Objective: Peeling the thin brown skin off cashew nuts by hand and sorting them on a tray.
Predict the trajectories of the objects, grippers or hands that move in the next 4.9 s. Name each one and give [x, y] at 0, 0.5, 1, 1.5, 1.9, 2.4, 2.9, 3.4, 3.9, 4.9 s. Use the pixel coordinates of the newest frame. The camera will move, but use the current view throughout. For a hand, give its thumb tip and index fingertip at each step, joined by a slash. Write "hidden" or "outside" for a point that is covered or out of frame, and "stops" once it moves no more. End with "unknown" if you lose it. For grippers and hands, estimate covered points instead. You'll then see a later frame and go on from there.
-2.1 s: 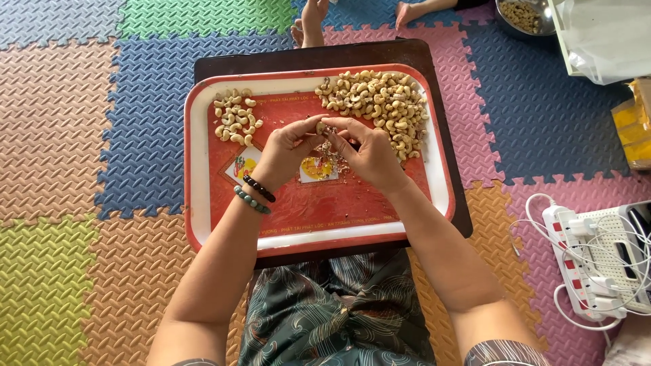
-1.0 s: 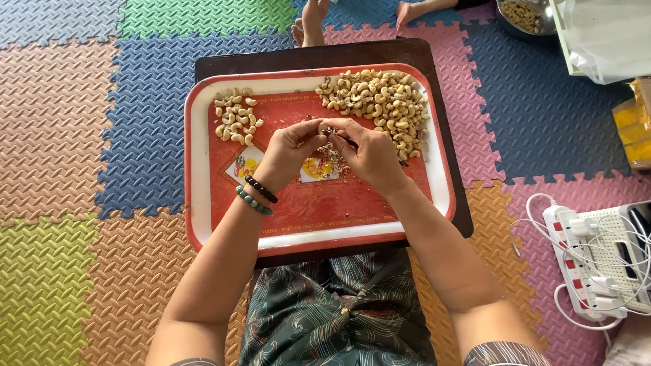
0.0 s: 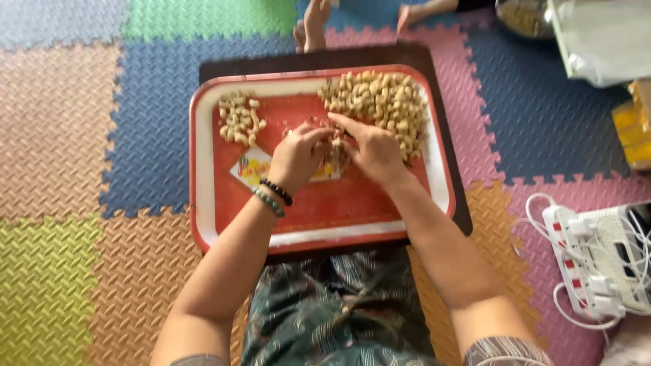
left hand: [329, 146]/[334, 132] [332, 138]/[334, 130] [323, 135]/[319, 119] [324, 138]/[321, 118] [327, 136]/[323, 120] [327, 136]/[323, 120] [328, 137]/[323, 118] [325, 131]/[324, 119] stops
right hand: [344, 145]/[333, 116] [333, 143]/[333, 110] [333, 134]/[326, 119] [329, 138]/[325, 122] [336, 134]/[328, 126] stops

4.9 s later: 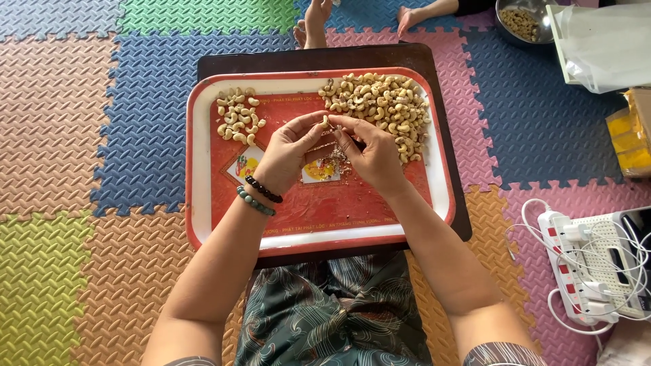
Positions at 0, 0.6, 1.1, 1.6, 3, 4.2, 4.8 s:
pale cashew nut: [325, 120] [326, 121] [328, 127] [322, 122] [327, 126] hidden [262, 104]
small dark-handled peeling knife: [357, 141] [357, 141] [359, 141] [357, 142] [358, 142] [390, 122] [357, 122]
left hand: [319, 126]/[323, 114] [320, 128]/[324, 118] [324, 130]/[325, 118] [317, 123]/[321, 118] [329, 133]/[324, 122] [280, 116]/[286, 106] [322, 133]/[326, 117]
right hand: [333, 130]/[326, 118] [332, 131]/[326, 119] [335, 128]/[328, 119] [333, 131]/[325, 119] [335, 134]/[331, 121] [374, 112]/[379, 83] [346, 123]/[345, 87]

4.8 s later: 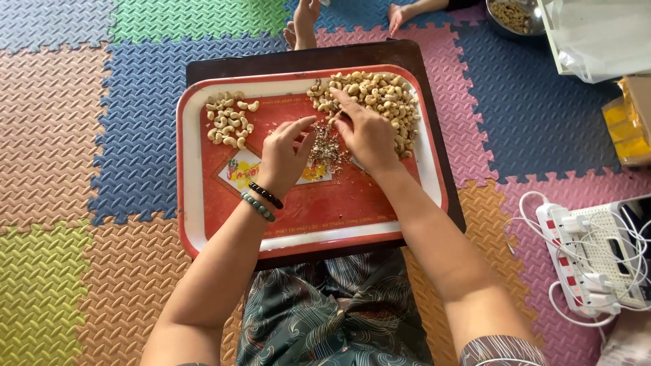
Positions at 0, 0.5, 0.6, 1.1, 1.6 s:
small dark-handled peeling knife: [348, 121] [348, 140] stops
cashew nut with brown skin: [333, 119] [313, 124] [311, 125] [315, 128] [318, 129]
left hand: [313, 133]/[316, 118] [303, 125]/[305, 117] [303, 126]/[306, 118] [311, 134]/[311, 117] [311, 133]/[314, 124]
right hand: [337, 123]/[335, 87] [324, 131]/[316, 117] [318, 135]/[311, 117] [317, 134]/[312, 121] [325, 133]/[318, 127]

